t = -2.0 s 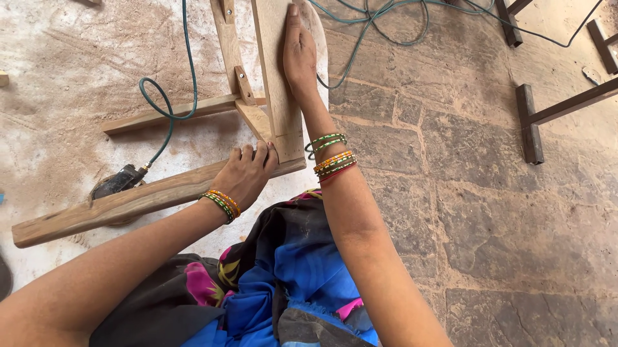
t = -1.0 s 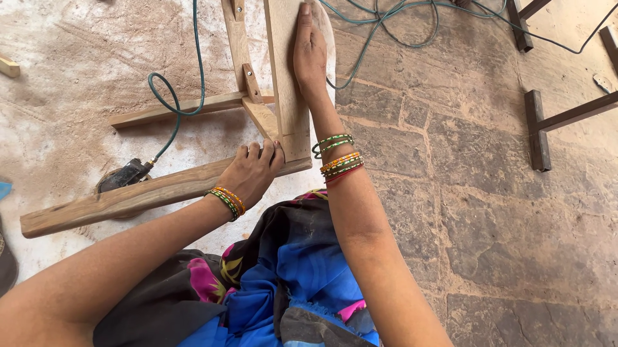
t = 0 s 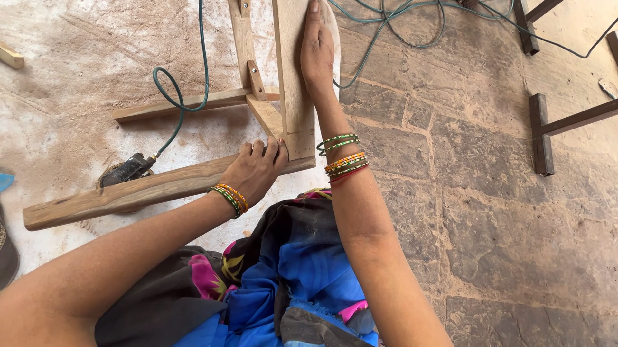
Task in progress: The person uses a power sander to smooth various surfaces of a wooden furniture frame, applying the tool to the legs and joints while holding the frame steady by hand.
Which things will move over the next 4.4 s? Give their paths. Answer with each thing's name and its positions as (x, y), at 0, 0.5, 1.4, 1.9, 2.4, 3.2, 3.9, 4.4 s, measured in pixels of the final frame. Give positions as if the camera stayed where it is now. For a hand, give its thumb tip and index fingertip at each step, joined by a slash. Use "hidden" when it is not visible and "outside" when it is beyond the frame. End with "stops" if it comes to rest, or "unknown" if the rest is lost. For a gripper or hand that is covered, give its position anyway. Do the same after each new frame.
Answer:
right hand: (316, 12)/(304, 47) (317, 13)/(303, 45) (315, 14)/(304, 49) (317, 16)/(305, 48) (311, 12)/(298, 40) (317, 16)/(304, 23) (315, 16)/(301, 29) (310, 23)/(303, 27)

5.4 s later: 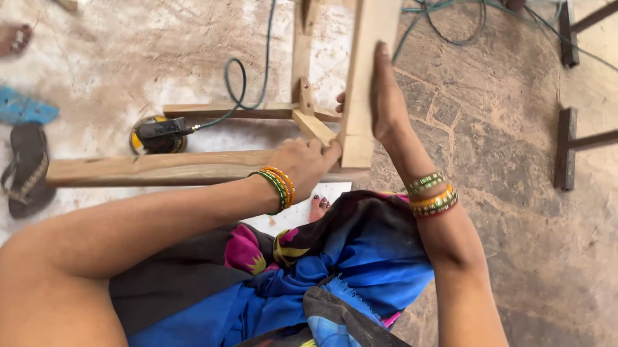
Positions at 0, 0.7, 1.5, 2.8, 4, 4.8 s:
wooden chair frame: (313, 123) (322, 127) (320, 125) (288, 137) (285, 136) (293, 144)
yellow and black power sander with green hose: (159, 135) (159, 135) (159, 135) (159, 135) (159, 143) (118, 141)
left hand: (315, 170)/(330, 146) (307, 178)/(323, 153) (303, 189)/(319, 161) (130, 126)/(108, 113) (184, 151)/(191, 135) (136, 163)/(156, 157)
right hand: (384, 48)/(354, 70) (340, 57)/(397, 22) (334, 50)/(396, 3) (360, 33)/outside (371, 52)/(416, 6) (380, 41)/(425, 10)

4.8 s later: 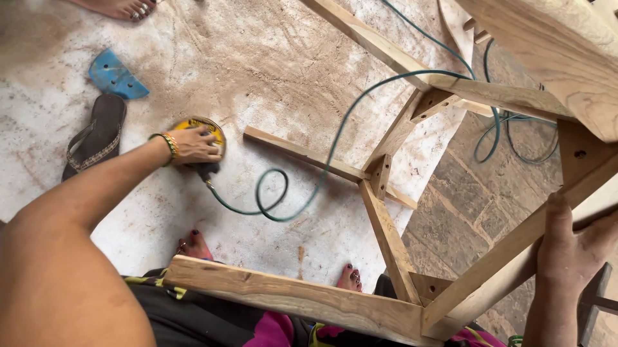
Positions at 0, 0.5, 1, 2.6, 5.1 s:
wooden chair frame: (386, 231) (380, 228) (379, 230) (387, 237) (404, 197)
left hand: (194, 157)/(215, 158) (186, 148)/(204, 124) (209, 127)/(189, 113) (212, 141)/(187, 110) unknown
right hand: (550, 200)/(612, 192) (560, 203)/(560, 206) (563, 211)/(552, 214) (578, 232)/(564, 235) (527, 206)/(614, 198)

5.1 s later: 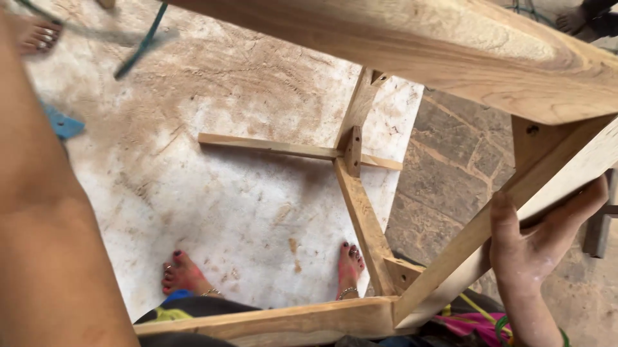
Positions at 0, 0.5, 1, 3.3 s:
yellow and black power sander with green hose: hidden hidden (212, 90) (224, 157)
right hand: (495, 198)/(590, 179) (503, 207)/(568, 184) (510, 211)/(560, 185) unknown

